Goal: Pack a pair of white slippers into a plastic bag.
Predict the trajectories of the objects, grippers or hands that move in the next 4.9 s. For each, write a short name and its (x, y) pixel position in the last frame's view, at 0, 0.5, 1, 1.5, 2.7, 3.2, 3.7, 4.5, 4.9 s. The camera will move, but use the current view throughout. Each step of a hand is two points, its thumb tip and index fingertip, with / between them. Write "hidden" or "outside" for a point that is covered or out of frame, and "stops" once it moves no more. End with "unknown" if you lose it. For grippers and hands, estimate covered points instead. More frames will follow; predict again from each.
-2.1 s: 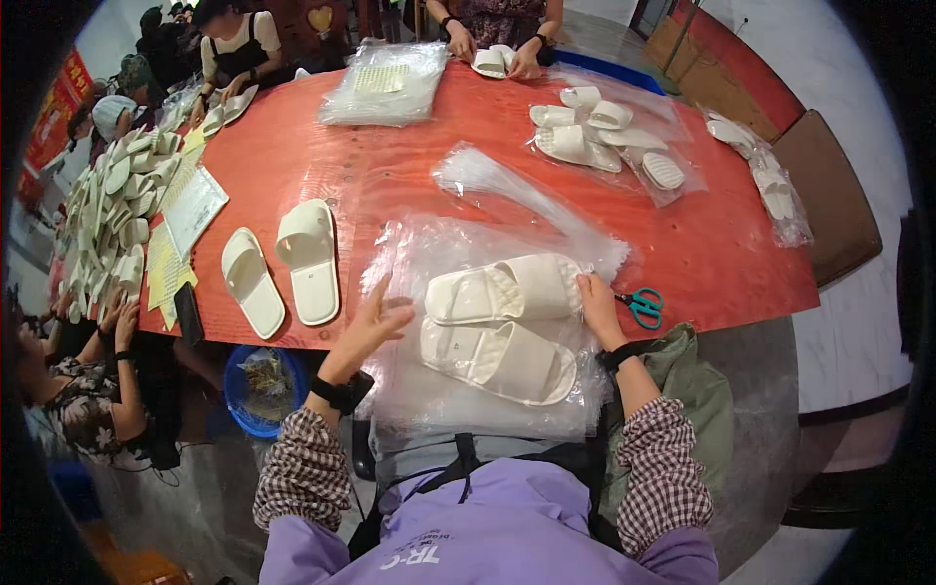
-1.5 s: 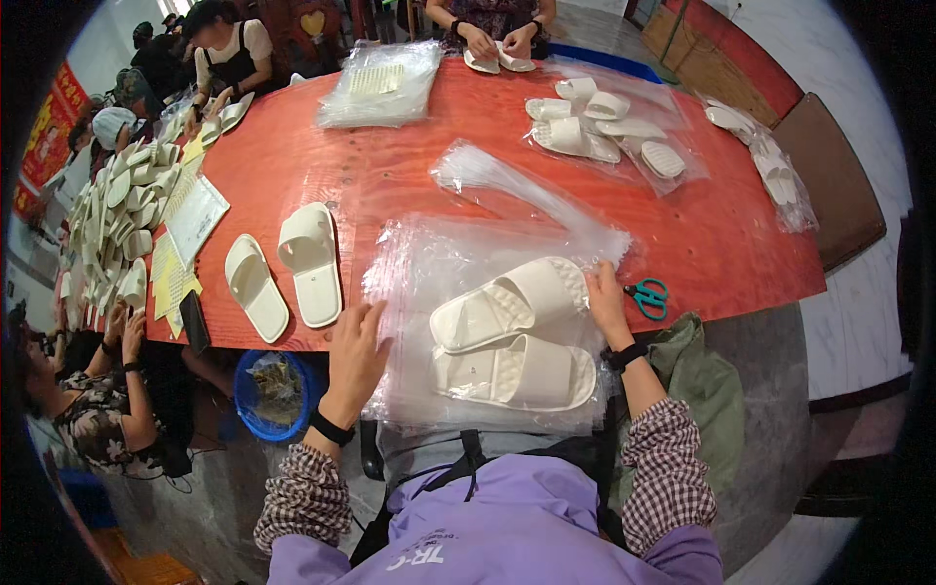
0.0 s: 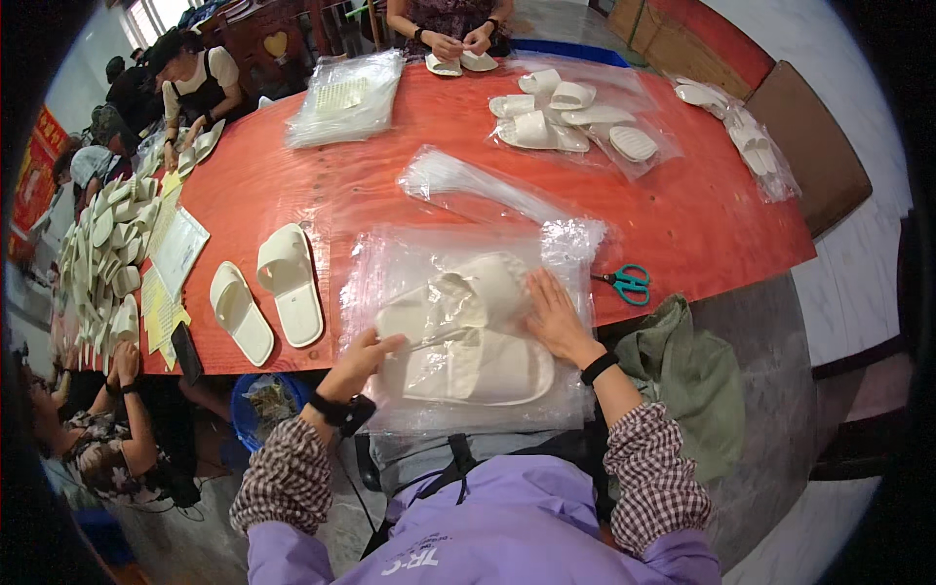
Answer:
pair of white slippers: (465, 331) (278, 318) (253, 292) stops
pair of white slippers: (614, 130) (614, 130) (614, 130) (614, 130) (614, 130) (621, 133) (624, 103) (443, 311) (430, 319)
clear plastic bag: (629, 139) (629, 139) (629, 139) (629, 139) (629, 139) (630, 136) (618, 100) (470, 316) (462, 328)
left hand: (399, 339)/(403, 334) (235, 368)/(235, 354) (407, 311)/(406, 280) (468, 317)/(461, 266) (467, 330)/(458, 279) (471, 341)/(459, 290) (473, 325)/(463, 275) (408, 309)/(415, 285) (314, 290)/(362, 289)

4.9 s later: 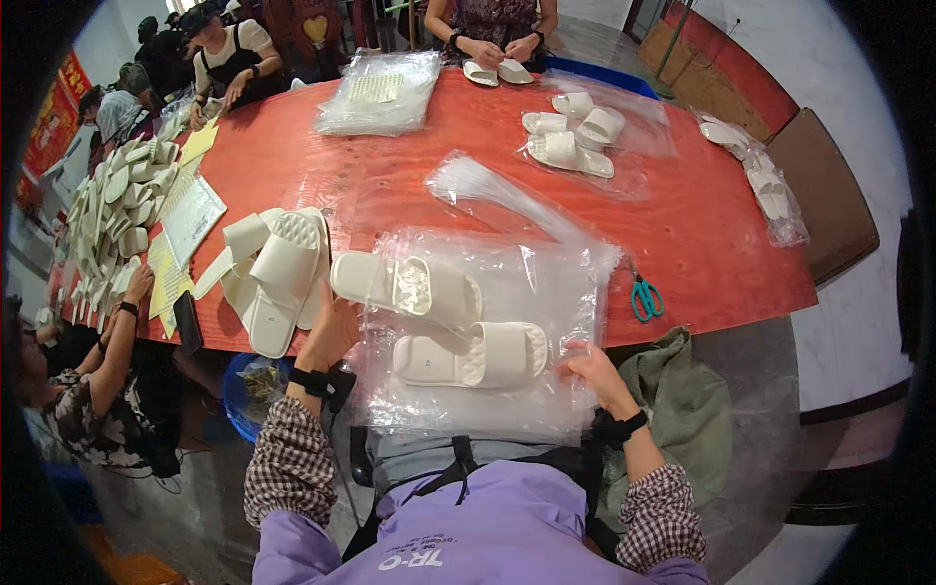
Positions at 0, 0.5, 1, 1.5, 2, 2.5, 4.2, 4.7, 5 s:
pair of white slippers: (439, 322) (386, 306) (272, 235) (317, 239) stops
stack of clear plastic bags: (480, 336) (480, 336) (480, 336) (480, 336) (475, 339) (474, 333) (202, 256) (182, 272) (179, 276)
left hand: (328, 278)/(375, 284) (287, 283)/(300, 273) (193, 254)/(206, 238) (437, 351)/(451, 308) (433, 342)/(431, 298) (374, 363)/(370, 358) (196, 334)/(198, 329) (184, 319)/(184, 312) (177, 322)/(175, 314)
right hand: (569, 362)/(563, 348) (525, 388)/(538, 320) unknown

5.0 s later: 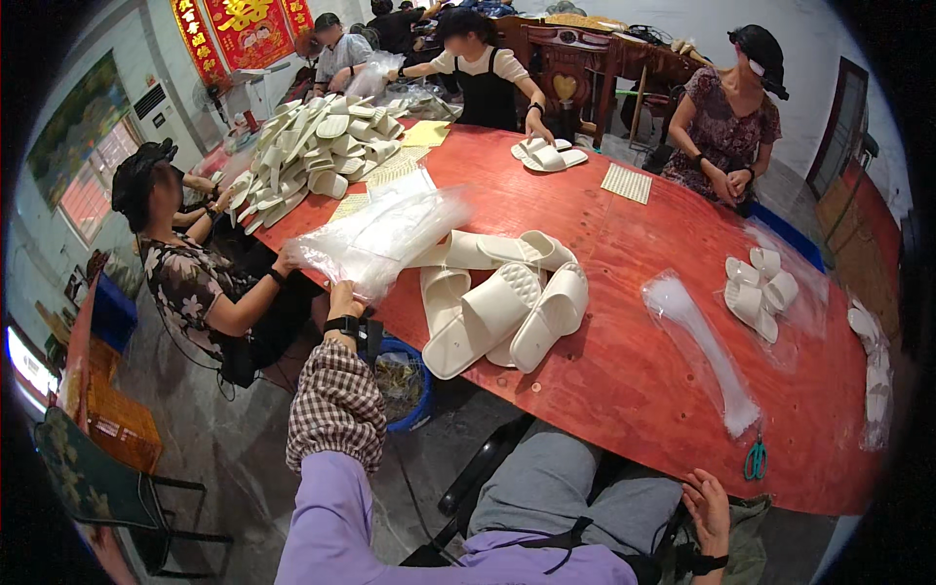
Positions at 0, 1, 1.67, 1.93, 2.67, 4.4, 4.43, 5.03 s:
green woven sack: (743, 538) (743, 538) (743, 538) (743, 538) (743, 538) (765, 533) (764, 530) (743, 552)
left hand: (352, 276)/(352, 268) (344, 277)/(343, 270) (337, 278)/(340, 272) (344, 278)/(348, 272) (372, 308)/(381, 308) (675, 551)/(696, 541) (673, 549)/(693, 539) (671, 537)/(686, 532)
right hand: (708, 482)/(701, 471) (747, 540)/(749, 533) (733, 505)/(736, 496) (732, 512)/(736, 503) outside (776, 535)/(794, 525) (773, 532)/(792, 520) outside

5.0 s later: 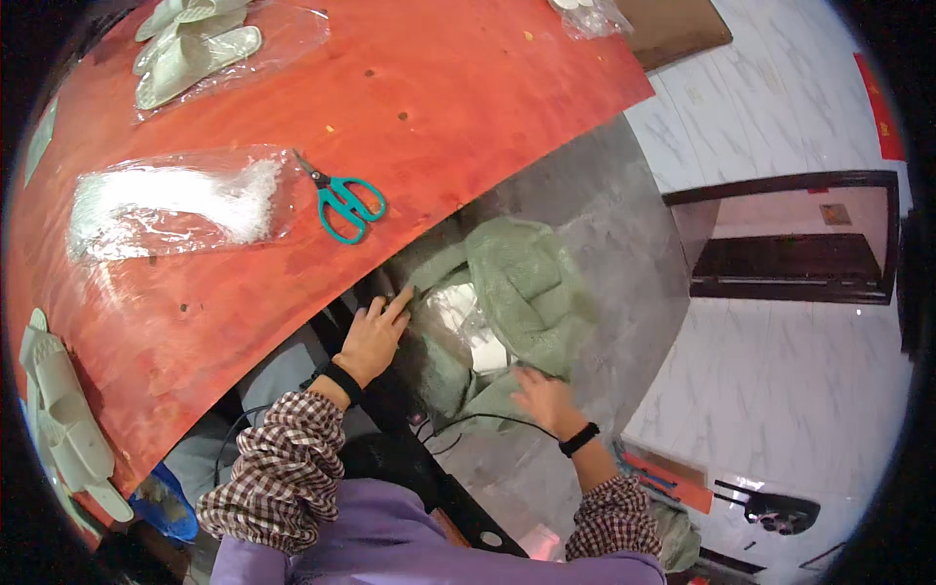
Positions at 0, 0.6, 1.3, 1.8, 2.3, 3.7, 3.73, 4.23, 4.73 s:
green woven sack: (497, 322) (508, 319) (494, 320) (488, 323) (422, 327) (508, 314) (507, 312) (489, 301) (493, 293)
bundle of bagged white slippers: (468, 325) (468, 325) (486, 324) (482, 333) (503, 350) (153, 184) stops
left hand: (396, 344)/(408, 321) (388, 356)/(396, 354) (388, 375)/(399, 373) (388, 366)/(394, 363) (392, 352)/(397, 349) (374, 377)/(386, 377) (374, 378)/(387, 378) (363, 372)/(374, 369) (369, 371)/(380, 368)
right hand: (519, 397)/(523, 370) (597, 304)/(607, 293) (480, 320)/(515, 300) (481, 331)/(487, 323) (633, 389)/(634, 374) (582, 326)/(597, 322) (578, 323)/(590, 319) (525, 268)/(539, 266) (446, 322)/(468, 283)

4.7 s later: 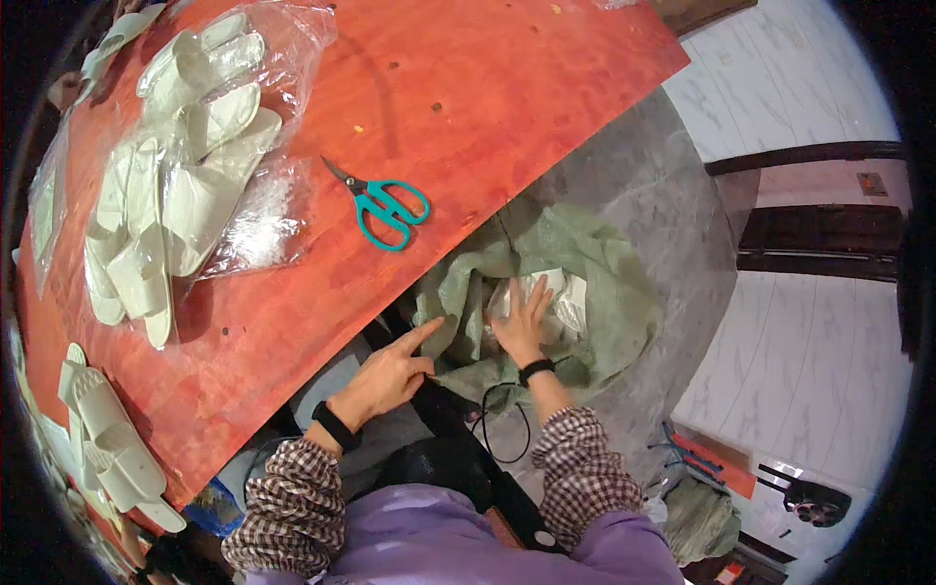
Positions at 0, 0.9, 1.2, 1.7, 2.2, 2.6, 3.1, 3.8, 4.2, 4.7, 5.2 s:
green woven sack: (538, 304) (531, 313) (525, 315) (512, 326) (480, 352) (495, 362) (503, 357) (542, 330) (524, 319) (537, 309) (522, 314)
bundle of bagged white slippers: (541, 307) (552, 316) (550, 315) (552, 308) (567, 299) (696, 122) (256, 147) stops
left hand: (416, 379)/(427, 376) (424, 375)/(432, 373) (416, 371)/(427, 371) (423, 363)/(431, 362) (420, 357)/(430, 359) (423, 353)/(432, 355) (423, 355)/(433, 356) (427, 404)/(431, 403) (420, 408)/(428, 406) (415, 406)/(417, 401) (413, 401)/(414, 393)
right hand: (494, 317)/(514, 277) (531, 325)/(565, 289) (551, 323)/(582, 294) (548, 332)/(573, 300) (597, 382)/(617, 345) (760, 313)/(814, 248) (348, 164)/(345, 83) (631, 298)/(666, 289) (539, 317)/(549, 301) (575, 299)/(584, 292) (539, 296)/(551, 290)

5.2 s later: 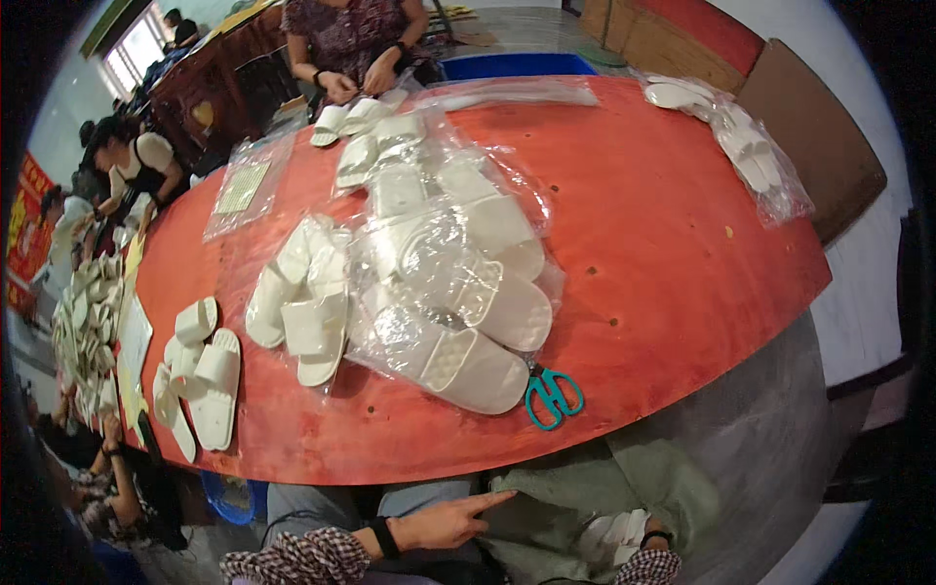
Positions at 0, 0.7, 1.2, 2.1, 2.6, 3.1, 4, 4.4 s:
green woven sack: (603, 505) (546, 544) outside outside stops
bundle of bagged white slippers: (453, 285) (453, 285) (453, 285) (453, 285) (481, 361) (434, 351) (330, 225) (330, 225)
bundle of bagged white slippers: (614, 538) (602, 551) (582, 530) (372, 263) (386, 260) (336, 278) (443, 359) (364, 462)
left hand: (478, 533)/(482, 528) (474, 521)/(478, 519) (480, 521)/(492, 513) (389, 395)/(389, 373) (371, 406)/(377, 402) (362, 475)/(364, 454) (310, 424)/(354, 412) (235, 435)/(279, 419)
right hand: (624, 494)/(636, 492) (621, 581)/(633, 562) (768, 579)/(805, 490) (453, 415)/(477, 375) (532, 398)/(546, 393) (511, 387)/(516, 355) (509, 407)/(518, 345) (411, 460)/(414, 418)

